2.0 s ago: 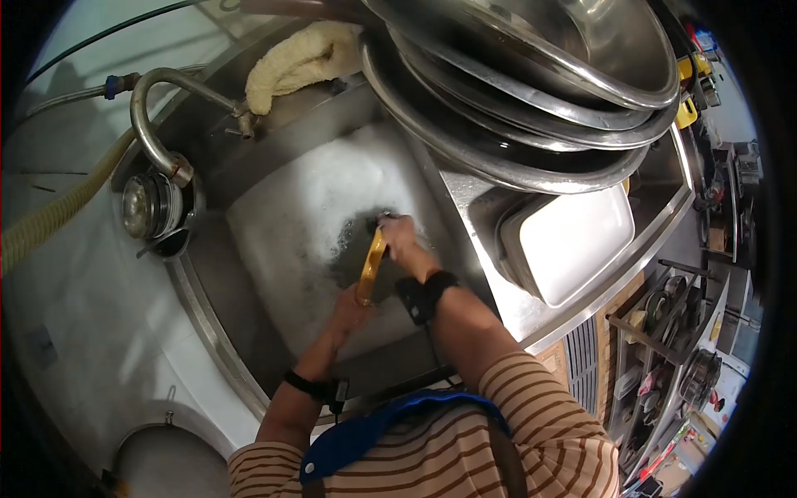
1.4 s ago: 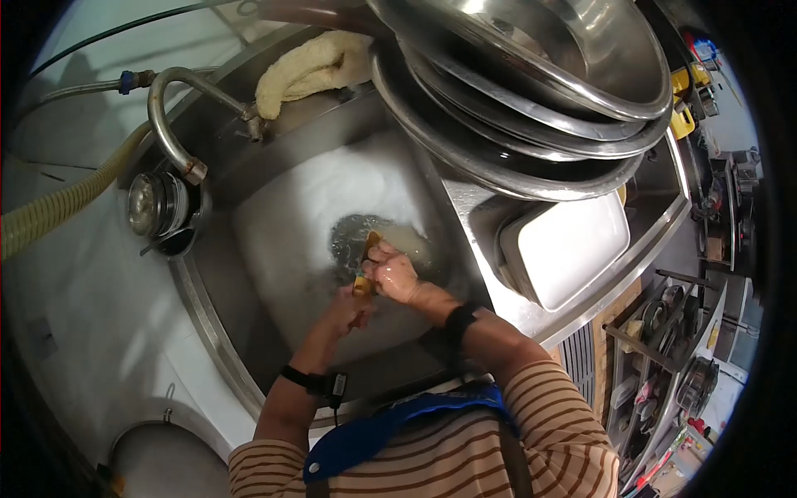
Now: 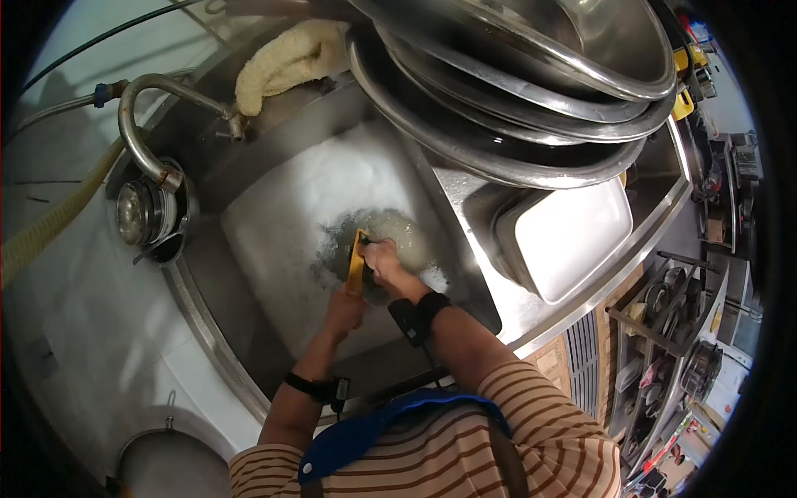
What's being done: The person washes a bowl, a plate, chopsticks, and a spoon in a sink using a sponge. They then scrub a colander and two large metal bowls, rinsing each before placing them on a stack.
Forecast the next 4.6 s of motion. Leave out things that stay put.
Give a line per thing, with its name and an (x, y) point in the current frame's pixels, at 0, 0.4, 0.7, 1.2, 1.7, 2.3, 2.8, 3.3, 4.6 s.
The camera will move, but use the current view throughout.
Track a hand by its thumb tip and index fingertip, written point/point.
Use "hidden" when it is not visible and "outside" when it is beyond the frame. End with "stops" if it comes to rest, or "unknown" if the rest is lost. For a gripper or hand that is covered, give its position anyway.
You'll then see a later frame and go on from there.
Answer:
yellow flat utensil: (356, 263) (346, 267) (342, 259) (353, 263) (339, 241) (354, 251) (336, 242) (347, 249) (367, 253)
green scouring pad: (367, 245) (419, 226) (374, 239) (386, 217) (340, 256) (365, 232) (339, 267) (419, 236) (383, 213)
left hand: (367, 304)/(363, 292) (363, 308)/(357, 303) (357, 298)/(350, 295) (365, 307)/(359, 303) (357, 282)/(349, 272) (365, 287)/(361, 280) (354, 279)/(353, 276) (356, 280)/(355, 277) (366, 290)/(358, 281)
right hand: (361, 256)/(362, 252) (409, 228)/(414, 228) (370, 246)/(372, 237) (384, 221)/(385, 220) (352, 265)/(343, 256) (372, 251)/(365, 240) (349, 265)/(344, 257) (413, 232)/(415, 229) (375, 227)/(384, 222)

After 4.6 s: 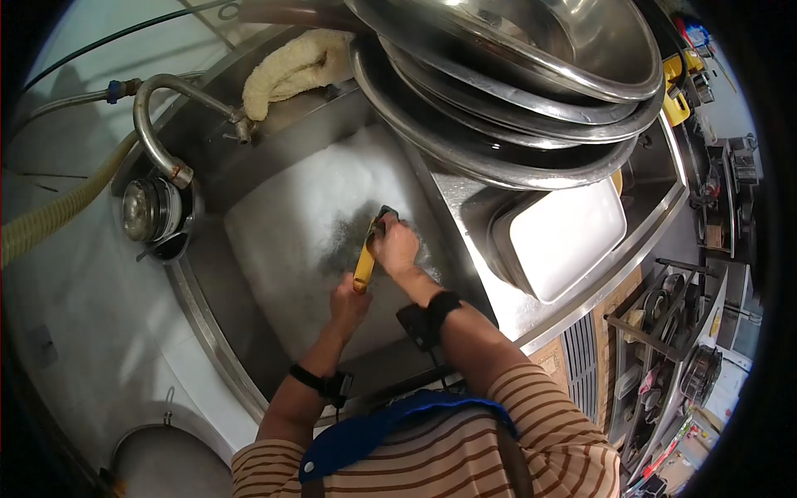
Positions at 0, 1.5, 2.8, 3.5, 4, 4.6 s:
yellow flat utensil: (367, 256) (336, 236) hidden hidden hidden hidden
green scouring pad: (384, 217) (401, 283) (411, 266) (392, 193) hidden hidden
left hand: (366, 292)/(358, 283) (325, 283)/(319, 259) (359, 259)/(353, 242) (370, 310)/(370, 307) (328, 219)/(320, 213) (367, 320)/(366, 309)
right hand: (376, 230)/(384, 225) (409, 291)/(408, 285) (425, 272)/(419, 254) (389, 215)/(400, 194) (381, 220)/(388, 222) (379, 281)/(375, 274)

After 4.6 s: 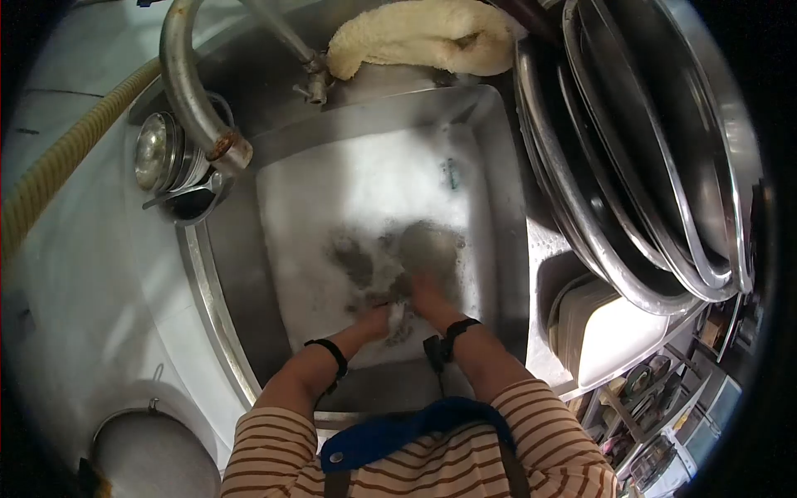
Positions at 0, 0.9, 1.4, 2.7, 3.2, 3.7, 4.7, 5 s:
bunch of chopsticks and thin utensils: hidden hidden hidden (430, 251) (421, 240) (438, 237) (453, 209) (698, 276)
left hand: (383, 321)/(384, 309) (386, 195)/(378, 186) (382, 217)/(381, 205) (397, 160)/(401, 160) (414, 255)/(410, 272) (422, 307)/(431, 293) (395, 325)/(392, 326) (380, 316)/(374, 322)
right hand: (413, 292)/(410, 283) (441, 200)/(442, 203) (440, 250)/(436, 249) (420, 243)/(420, 241) (421, 232)/(415, 245) (451, 280)/(440, 271) (529, 367)/(513, 360) unknown

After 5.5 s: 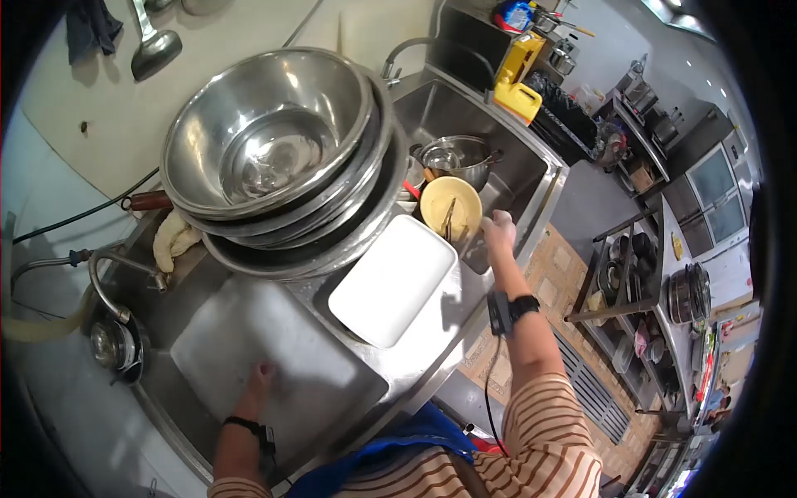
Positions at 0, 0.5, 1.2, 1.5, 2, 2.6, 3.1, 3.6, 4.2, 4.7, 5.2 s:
stack of white rectangular plates: (392, 280) (392, 280) (392, 280) (392, 280) (392, 280) (392, 280) (393, 286) (393, 281) (410, 274) stops
left hand: (272, 367)/(266, 362) (267, 307)/(252, 300) (249, 390)/(240, 384) (226, 356)/(217, 353) (275, 354)/(272, 356) (273, 365)/(262, 340) (352, 329)/(330, 309) (368, 309)/(362, 301) (362, 306)/(357, 307) (188, 194)/(172, 203) (172, 151)/(163, 158)
right hand: (483, 221)/(486, 218) (452, 290)/(454, 276) (446, 290)/(450, 272) (444, 290)/(447, 271) (438, 287)/(443, 264) (438, 308)/(445, 280) (444, 310)/(446, 283) (458, 289)/(452, 265) (455, 240)/(452, 214) (417, 184)/(407, 162) (393, 196)/(381, 178)

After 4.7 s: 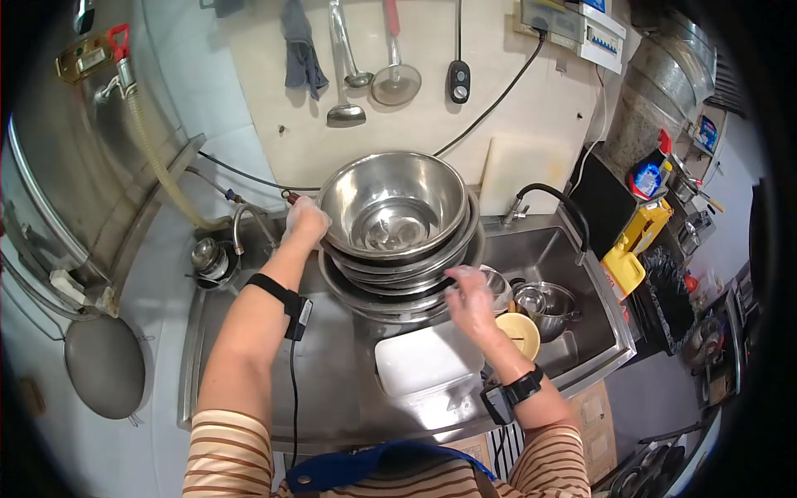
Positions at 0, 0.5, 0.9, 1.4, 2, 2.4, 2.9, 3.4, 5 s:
deep steel mixing bowl: (392, 209) (397, 208) (301, 205) (254, 338) (256, 344) (253, 332) (286, 327) (306, 338) (280, 341)
pale yellow dishcloth: (301, 234) (301, 234) (301, 234) (301, 234) (300, 231) (288, 254) (293, 367) (300, 342) (313, 331)
left hand: (326, 218)/(314, 216) (329, 190)/(323, 190) (229, 265)/(231, 263) (204, 354)/(202, 350) (227, 351)/(223, 352) (227, 345)/(222, 348) (255, 333)/(253, 314) (273, 335)/(272, 311) (251, 326)/(247, 315)
right hand: (454, 292)/(454, 274) (439, 292)/(437, 277) (448, 294)/(446, 277) (316, 343)/(310, 330) (309, 222)/(314, 236) (295, 242)/(304, 241) (279, 366)/(287, 354) (306, 331)/(309, 331) (319, 319)/(319, 320)

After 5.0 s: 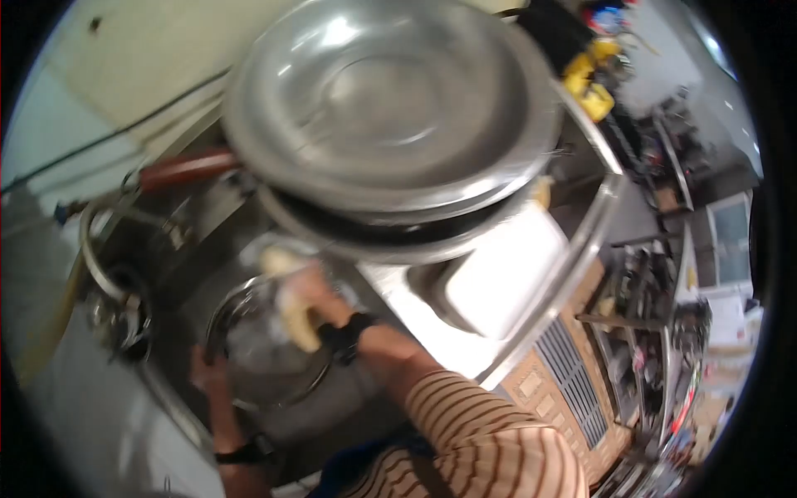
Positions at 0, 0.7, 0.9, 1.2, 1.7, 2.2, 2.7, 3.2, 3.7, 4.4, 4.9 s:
deep steel mixing bowl: (268, 342) (283, 346) (279, 352) (281, 341) (299, 322) (273, 324) (283, 315) (271, 330) (275, 330) (270, 358) (268, 353)
pale yellow dishcloth: (291, 296) (314, 304) (235, 319) (328, 303) (281, 336) (320, 283) (310, 343) (320, 344) (286, 362) (284, 348) (334, 309)
left hand: (224, 354)/(207, 344) (233, 366)/(218, 354) (242, 341)/(232, 329) (238, 356)/(229, 347) (255, 346)/(239, 316) (236, 352)/(217, 324) (245, 352)/(226, 324) (234, 351)/(213, 335) (232, 351)/(224, 343) (231, 383)/(229, 374) (230, 378)/(237, 375)
right hand: (287, 276)/(286, 276) (310, 289)/(308, 283) (249, 311)/(242, 298) (325, 298)/(331, 294) (277, 318)/(279, 314) (291, 299)/(282, 290) (298, 352)/(299, 345) (302, 327)/(306, 321) (274, 365)/(250, 358) (271, 356)/(243, 340) (319, 301)/(315, 293)

